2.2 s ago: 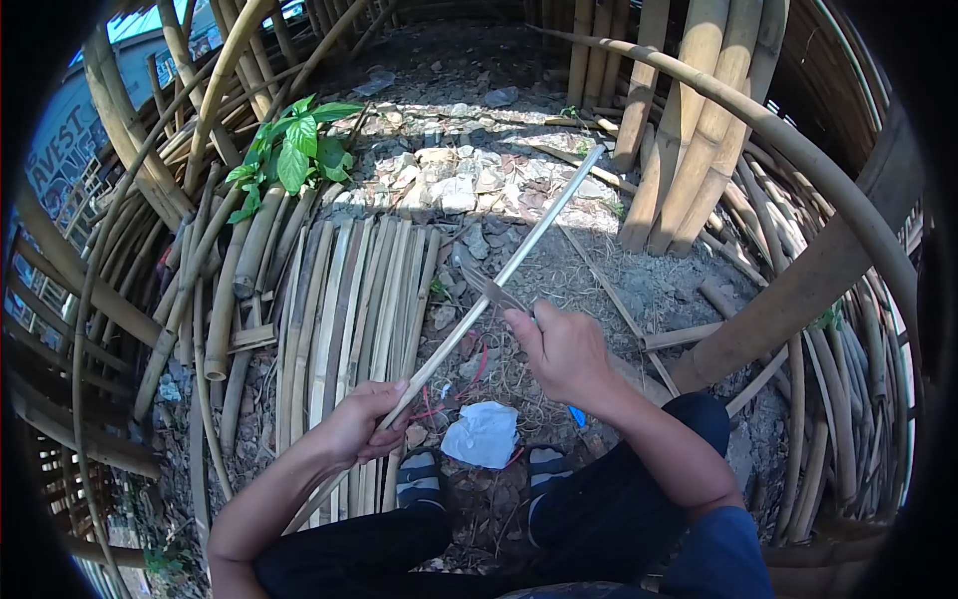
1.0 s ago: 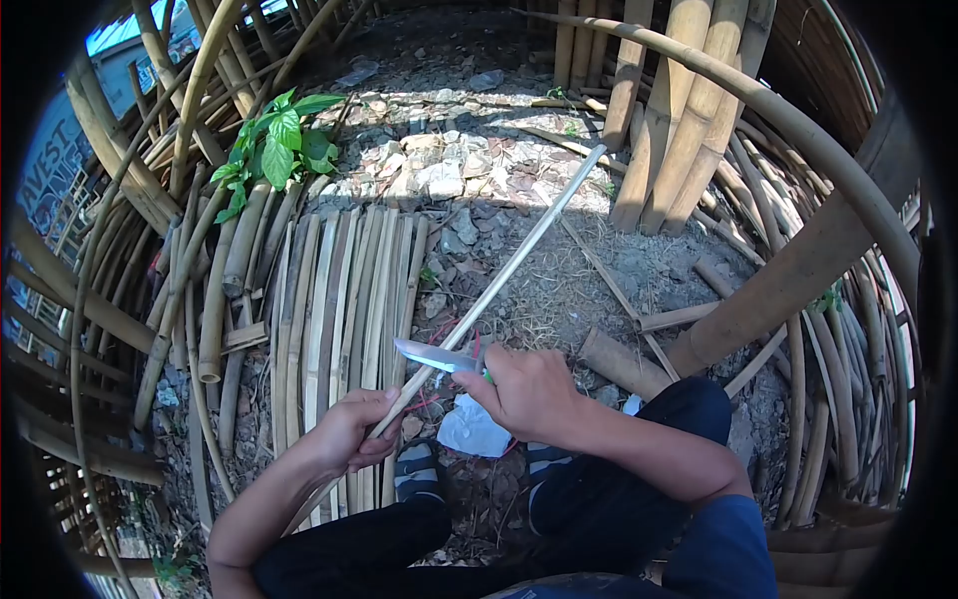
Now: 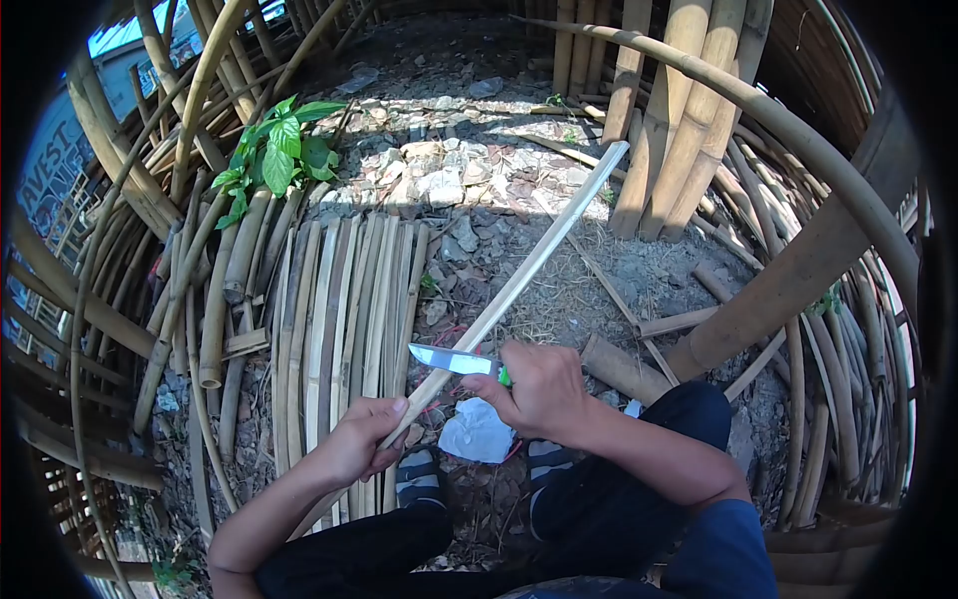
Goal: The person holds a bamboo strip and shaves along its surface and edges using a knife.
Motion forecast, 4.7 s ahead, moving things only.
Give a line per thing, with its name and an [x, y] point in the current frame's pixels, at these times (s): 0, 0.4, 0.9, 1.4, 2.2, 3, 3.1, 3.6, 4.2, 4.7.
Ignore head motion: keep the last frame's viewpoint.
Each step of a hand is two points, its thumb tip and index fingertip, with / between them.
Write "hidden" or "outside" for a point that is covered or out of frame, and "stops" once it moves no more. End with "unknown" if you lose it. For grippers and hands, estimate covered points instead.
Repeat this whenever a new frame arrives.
pale flat bamboo strip: [470, 338] [459, 339] [463, 327] [465, 343] [447, 326] [444, 322] [444, 317] [455, 320] [443, 324] [449, 316]
knife with green handle: [484, 367] [519, 312] [564, 252] [616, 196] [455, 374] [582, 232] [566, 245] [469, 356] [477, 335] [504, 301]
left hand: [405, 392]/[397, 446] [396, 396]/[391, 445] [394, 396]/[394, 441] [398, 401]/[390, 452] [401, 368]/[403, 393] [389, 383]/[381, 410] [388, 382]/[378, 407] [411, 385]/[389, 402] stops
right hand: [464, 385]/[511, 374] [496, 332]/[537, 340] [553, 258]/[589, 281] [620, 194]/[633, 234] [442, 388]/[487, 388] [569, 248]/[595, 280] [560, 254]/[583, 285] [457, 365]/[500, 365] [463, 351]/[505, 360] [495, 309]/[535, 322]

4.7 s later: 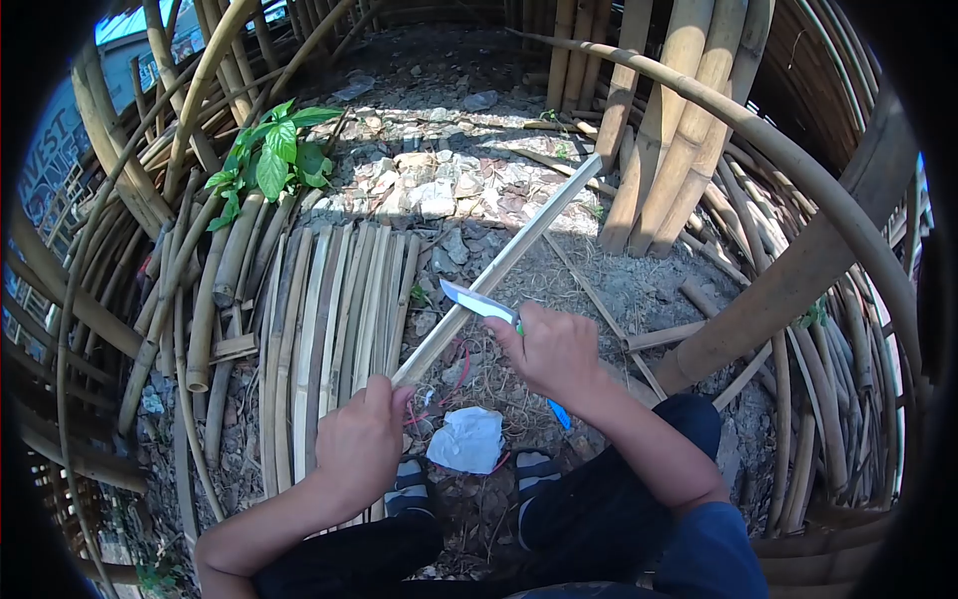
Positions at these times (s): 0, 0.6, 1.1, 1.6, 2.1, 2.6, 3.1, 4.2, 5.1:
pale flat bamboo strip: [448, 326] [442, 327] [419, 315] [443, 319] [439, 314] [439, 311] [449, 324] [449, 320] [452, 336]
knife with green handle: [501, 313] [556, 234] [672, 186] [447, 374] [449, 354] [470, 331] [596, 215] [472, 325] [587, 218]
left hand: [404, 393]/[382, 404] [401, 401]/[378, 412] [364, 405]/[344, 421] [395, 382]/[389, 377] [400, 377]/[397, 359] [397, 373]/[393, 361] [383, 405]/[382, 399] [398, 399]/[385, 409] [398, 410]/[384, 423]
right hand: [493, 320]/[530, 334] [549, 238]/[577, 268] [666, 177]/[667, 215] [449, 383]/[481, 391] [442, 366]/[479, 363] [462, 339]/[502, 341] [593, 220]/[610, 251] [463, 338]/[501, 346] [584, 221]/[603, 248]

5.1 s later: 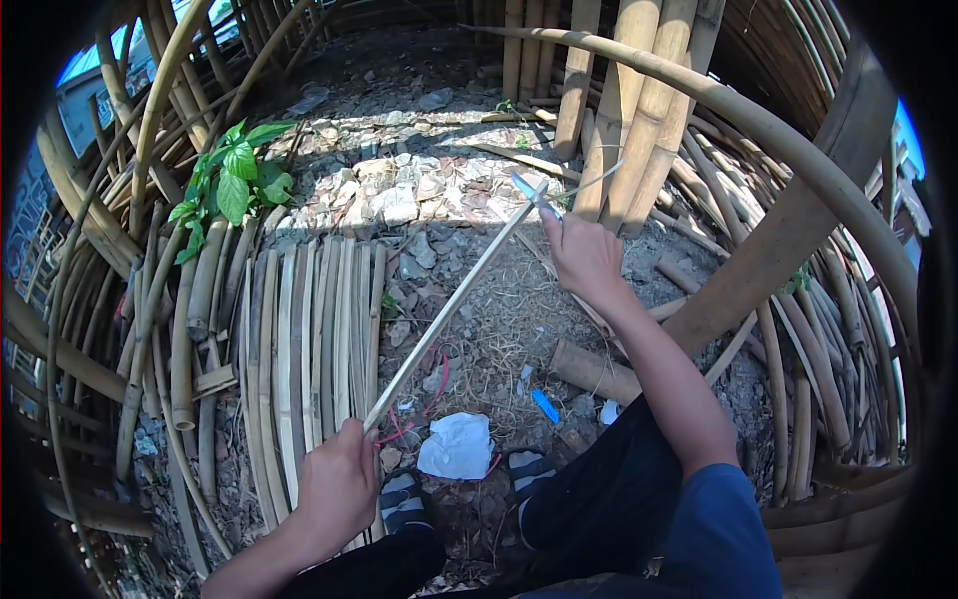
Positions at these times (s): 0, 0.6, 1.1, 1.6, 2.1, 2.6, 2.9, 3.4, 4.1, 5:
pale flat bamboo strip: [416, 353] [406, 344] [406, 348] [405, 354] [411, 349] [417, 363] [419, 368] [407, 348] [404, 334] [416, 350]
knife with green handle: [548, 210] [426, 378] [430, 362] [520, 236] [506, 249] [541, 220] [611, 190] [558, 228] [455, 347] [472, 324]
left hand: [370, 436]/[359, 451] [367, 428]/[354, 445] [369, 429]/[356, 446] [368, 437]/[357, 457] [364, 441]/[352, 461] [370, 452]/[358, 470] [367, 452]/[355, 471] [355, 438]/[354, 464] [355, 420]/[365, 458] [361, 428]/[372, 469]
right hand: [545, 214]/[568, 239] [422, 391]/[461, 400] [423, 376]/[465, 372] [532, 232]/[555, 261] [517, 247]/[539, 275] [540, 231]/[565, 250] [601, 192]/[609, 225] [564, 231]/[566, 274] [447, 359]/[486, 353] [468, 333]/[501, 340]

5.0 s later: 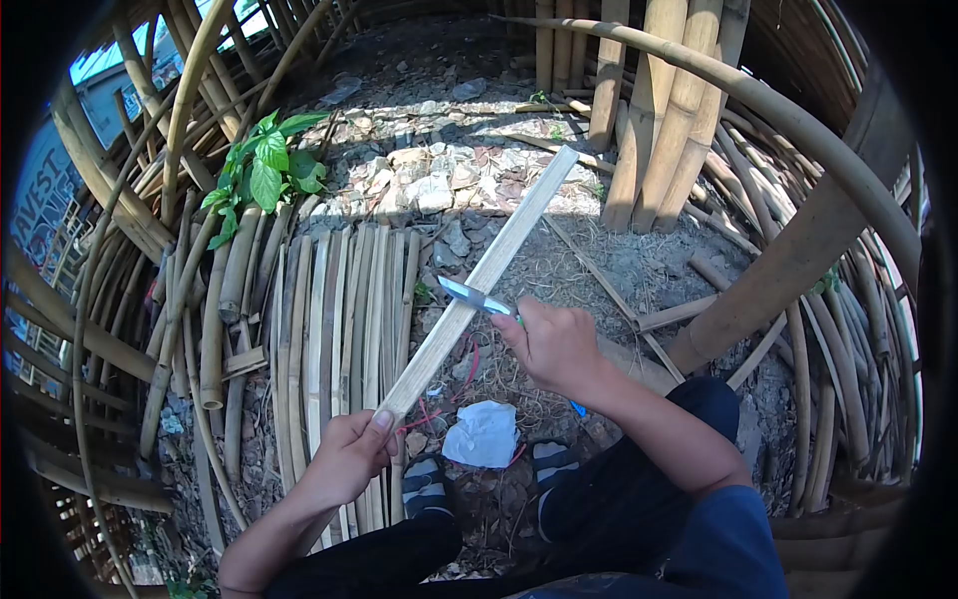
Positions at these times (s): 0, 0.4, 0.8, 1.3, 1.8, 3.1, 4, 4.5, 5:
pale flat bamboo strip: [445, 334] [443, 342] [450, 353] [439, 353] [447, 350] [447, 357] [436, 358] [448, 365] [440, 354]
knife with green handle: [501, 310] [548, 249] [681, 193] [458, 376] [570, 226] [571, 226] [501, 311] [583, 235] [631, 220]
left hand: [387, 409]/[395, 450] [385, 416]/[392, 458] [374, 438]/[381, 481] [381, 410]/[385, 463] [381, 418]/[383, 473] [382, 416]/[381, 468] [379, 411]/[385, 459] [392, 416]/[386, 464] [372, 421]/[377, 467]
right hand: [497, 318]/[530, 327] [546, 258]/[574, 272] [668, 179]/[668, 215] [452, 394]/[488, 390] [563, 237]/[586, 258] [576, 234]/[595, 262] [491, 329]/[523, 340] [577, 243]/[600, 264] [628, 219]/[622, 256]

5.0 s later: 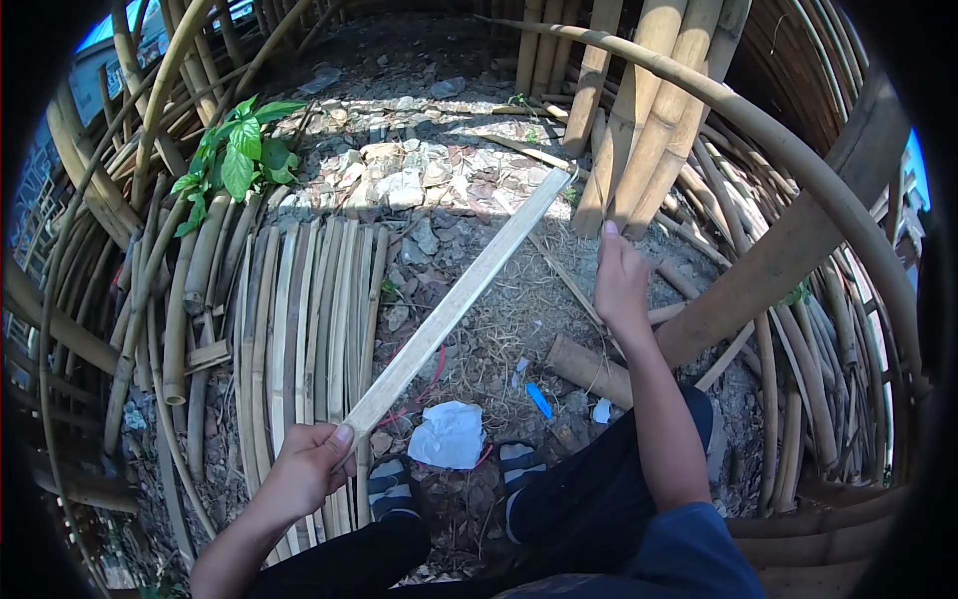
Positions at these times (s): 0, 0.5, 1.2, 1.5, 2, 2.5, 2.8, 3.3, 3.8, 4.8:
pale flat bamboo strip: [415, 353] [420, 358] [403, 337] [409, 333] [424, 321] [420, 317] [408, 316] [420, 319] [410, 318] [430, 337]
knife with green handle: [611, 226] [578, 219] [620, 269] [600, 231] [438, 357] [448, 348] [487, 284] [440, 356] [491, 274] [456, 339]
left hand: [344, 422]/[350, 470] [351, 425]/[355, 471] [342, 413]/[349, 461] [346, 410]/[348, 449] [376, 412]/[367, 413] [364, 409]/[358, 405] [352, 412]/[348, 408] [360, 418]/[354, 417] [358, 415]/[352, 414] [378, 425]/[364, 437]
right hand: [608, 224]/[599, 261] [581, 226]/[600, 246] [609, 262]/[632, 287] [602, 240]/[616, 270] [433, 372]/[470, 368] [450, 353]/[485, 357] [484, 296]/[514, 307] [437, 372]/[477, 368] [485, 288]/[519, 307] [458, 352]/[486, 354]

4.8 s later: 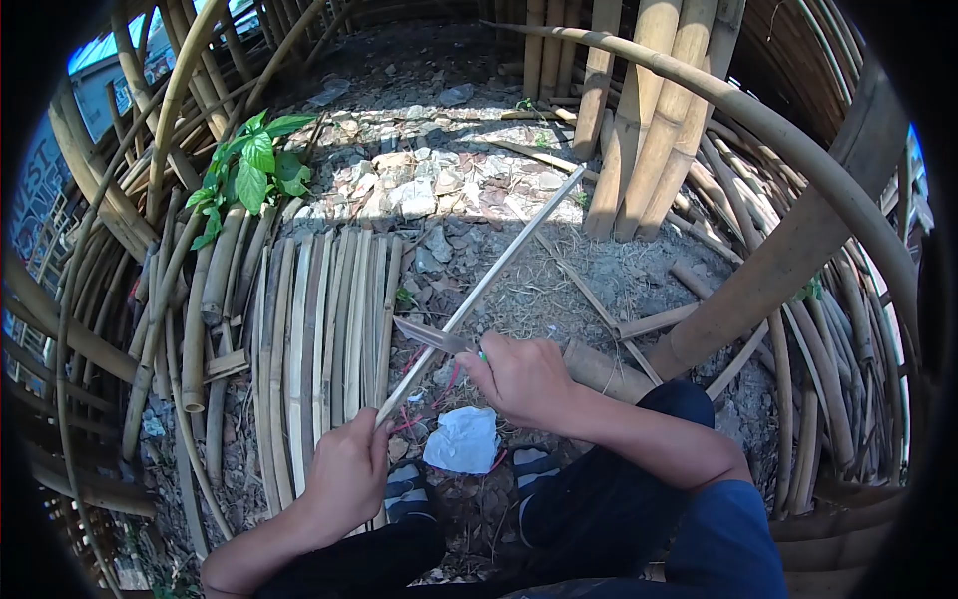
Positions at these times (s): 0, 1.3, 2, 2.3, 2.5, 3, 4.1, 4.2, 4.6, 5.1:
pale flat bamboo strip: [436, 344] [434, 359] [425, 360] [428, 362] [407, 343] [431, 347] [430, 340] [424, 338] [421, 341] [428, 344]
knife with green handle: [461, 346] [580, 210] [565, 218] [530, 268] [646, 212] [458, 359] [481, 335] [495, 310] [537, 252] [587, 221]
left hand: [386, 430]/[373, 441] [382, 435]/[370, 452] [382, 438]/[369, 451] [380, 442]/[369, 454] [358, 441]/[347, 454] [377, 432]/[367, 438] [360, 435]/[357, 437] [358, 434]/[355, 436] [360, 437]/[353, 442] [366, 436]/[357, 439]
right hand: [462, 359]/[492, 360] [578, 215]/[596, 237] [570, 222]/[585, 244] [533, 276]/[552, 278] [650, 214]/[656, 241] [459, 364]/[495, 370] [472, 352]/[510, 349] [483, 326]/[520, 328] [530, 262]/[560, 276] [588, 226]/[592, 263]

